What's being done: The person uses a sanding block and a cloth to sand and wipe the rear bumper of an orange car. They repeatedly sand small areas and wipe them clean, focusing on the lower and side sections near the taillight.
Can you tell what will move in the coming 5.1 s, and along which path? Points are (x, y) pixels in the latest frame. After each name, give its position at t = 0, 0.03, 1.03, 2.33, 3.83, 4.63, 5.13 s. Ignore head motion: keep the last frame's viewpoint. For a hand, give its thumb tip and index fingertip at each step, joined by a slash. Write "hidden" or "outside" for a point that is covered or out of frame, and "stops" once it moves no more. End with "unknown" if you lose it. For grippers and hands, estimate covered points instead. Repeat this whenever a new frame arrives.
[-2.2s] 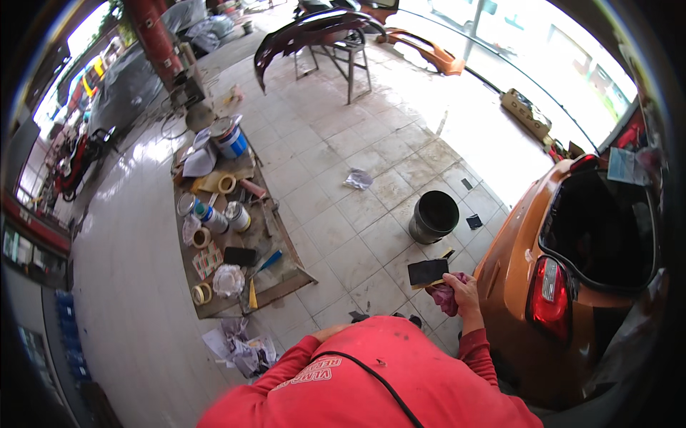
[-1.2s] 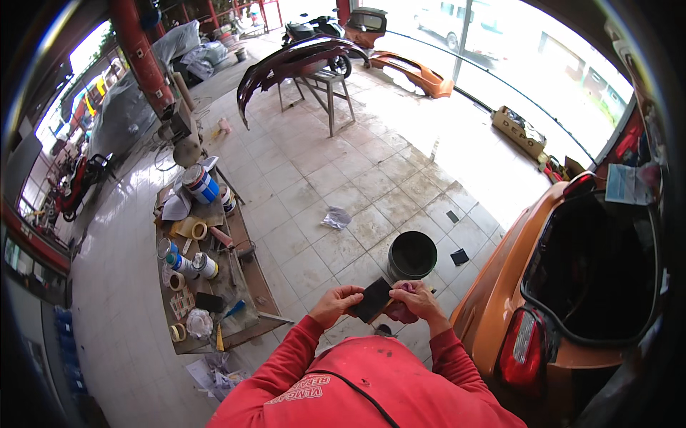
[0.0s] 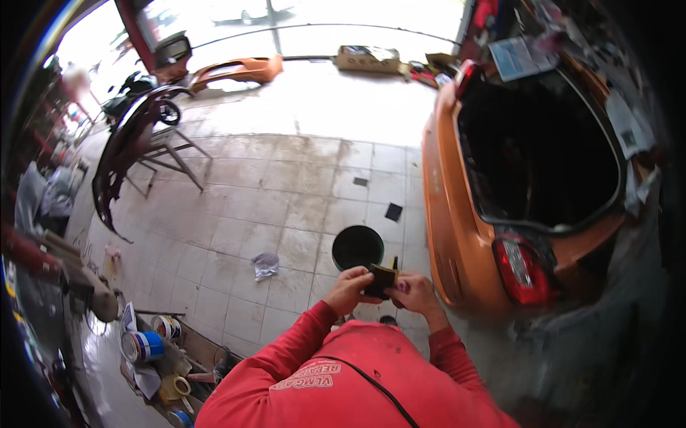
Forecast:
yellow sanding block with black sandpaper: (381, 280) (377, 278) (339, 270) (453, 258) (457, 269) (466, 298) (467, 300)
pink-purple cloth: (402, 289) (399, 285) (476, 258) (475, 219) (524, 229) stops
left hand: (368, 273)/(373, 273) (367, 271)/(372, 272) (337, 264)/(339, 264) (449, 255)/(456, 242) (484, 263)/(456, 259) (494, 293)/(466, 289) (495, 301)/(468, 290)
right hand: (384, 290)/(392, 286) (383, 289)/(391, 284) (474, 271)/(474, 258) (474, 222)/(472, 217) (519, 235)/(520, 225) stops

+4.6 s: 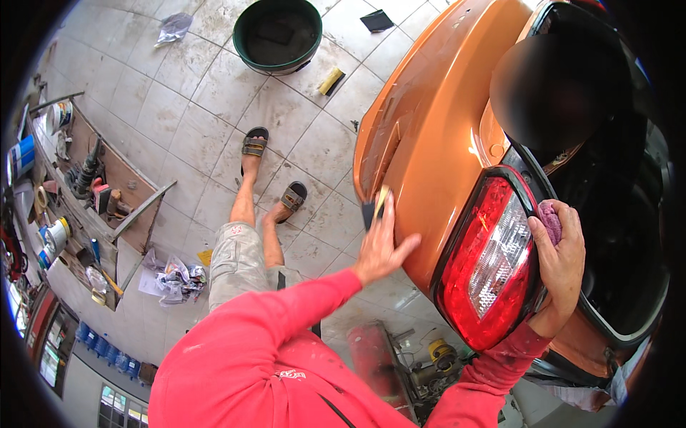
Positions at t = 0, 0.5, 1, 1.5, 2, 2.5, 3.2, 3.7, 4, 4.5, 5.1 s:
yellow sanding block with black sandpaper: (375, 208) (374, 213) (369, 221) (374, 207) (371, 216) (375, 215) (398, 128) (406, 99) (374, 206) (382, 195) (355, 202)
left hand: (419, 241)/(385, 193) (412, 255)/(386, 200) (400, 270)/(383, 210) (409, 251)/(388, 190) (409, 262)/(382, 205) (409, 260)/(391, 204) (445, 164)/(411, 111) (457, 129)/(418, 82) (415, 251)/(385, 196) (415, 245)/(397, 187) (382, 209)/(368, 185)

